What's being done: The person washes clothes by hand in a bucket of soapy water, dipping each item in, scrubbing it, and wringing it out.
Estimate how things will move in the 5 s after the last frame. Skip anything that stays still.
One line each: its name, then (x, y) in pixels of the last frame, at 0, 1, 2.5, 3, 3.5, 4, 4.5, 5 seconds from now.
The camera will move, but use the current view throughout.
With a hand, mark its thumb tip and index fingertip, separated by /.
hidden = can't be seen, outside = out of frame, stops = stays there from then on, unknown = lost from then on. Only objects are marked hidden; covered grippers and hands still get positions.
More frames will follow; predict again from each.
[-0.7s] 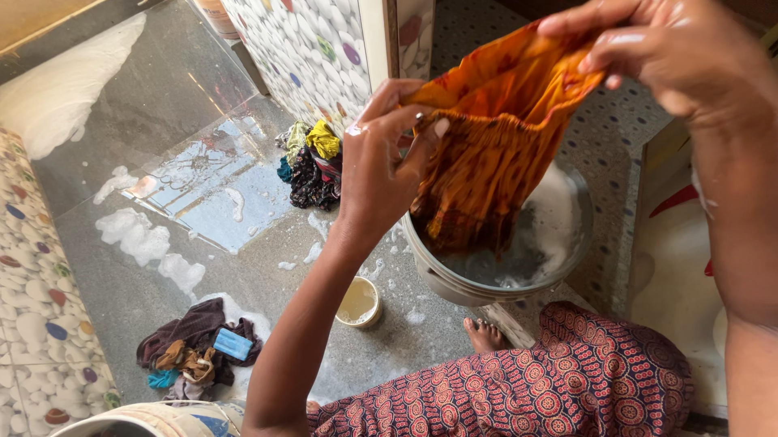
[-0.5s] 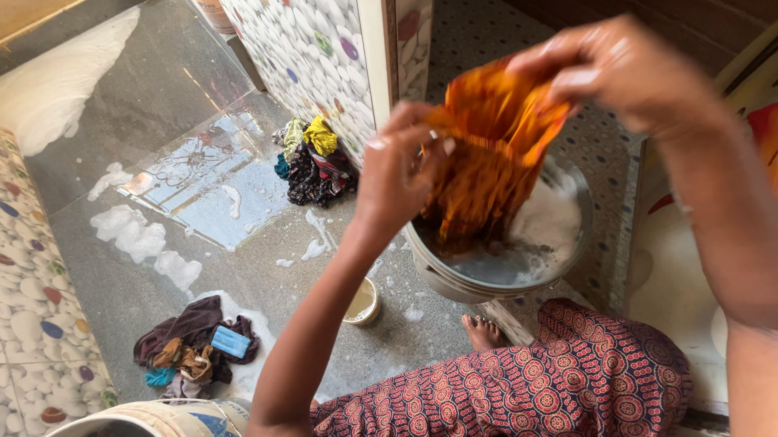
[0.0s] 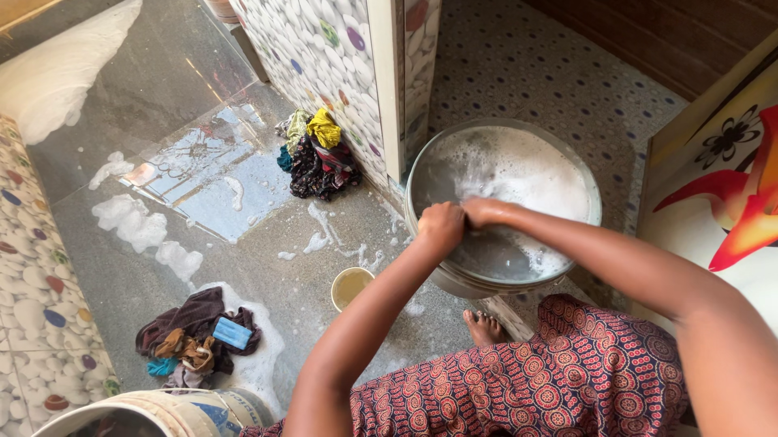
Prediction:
orange patterned cloth: (499, 141) (514, 135) (303, 197) (301, 286) (372, 292) (402, 284) (401, 278) (394, 282)
left hand: (454, 222)/(453, 221) (511, 194)/(442, 92) (254, 261)/(318, 237) (280, 286)/(297, 268) (344, 284)/(372, 272) (373, 277)/(392, 276) (423, 302)/(359, 277) (416, 306)/(364, 267)
right hand: (471, 232)/(456, 212) (526, 104)/(522, 64) (273, 200)/(256, 166) (297, 309)/(284, 267) (385, 263)/(358, 253) (407, 263)/(385, 252) (397, 260)/(392, 251) (387, 270)/(376, 247)

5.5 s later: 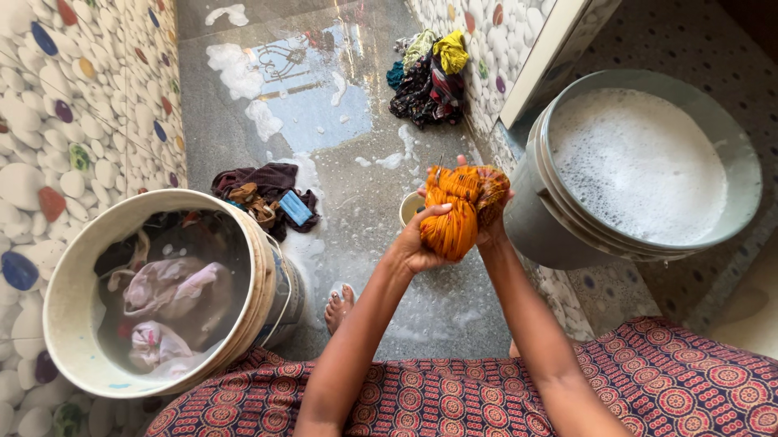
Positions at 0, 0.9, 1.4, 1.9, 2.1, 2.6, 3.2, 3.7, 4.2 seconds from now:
orange patterned cloth: (459, 209) (458, 217) (447, 221) (438, 222) (441, 227) (457, 183) (444, 129) stops
small cream plastic mug: (413, 211) (413, 211) (413, 211) (413, 211) (413, 211) (413, 211) (413, 211) (413, 211) (478, 181)
left hand: (445, 205)/(462, 212) (467, 239)/(426, 178) (468, 245)/(430, 207) (460, 242)/(434, 221) (457, 236)/(444, 224) (406, 194)/(389, 182) (396, 203)/(381, 193) (397, 202)/(382, 187) (304, 187)/(286, 170)
right hand: (511, 196)/(460, 159) (462, 200)/(465, 177) (439, 213)/(443, 205) (433, 220)/(437, 211) (439, 214)/(442, 207) (485, 174)/(468, 166) (453, 148)/(457, 152) (414, 237)/(407, 219) (464, 194)/(458, 162)

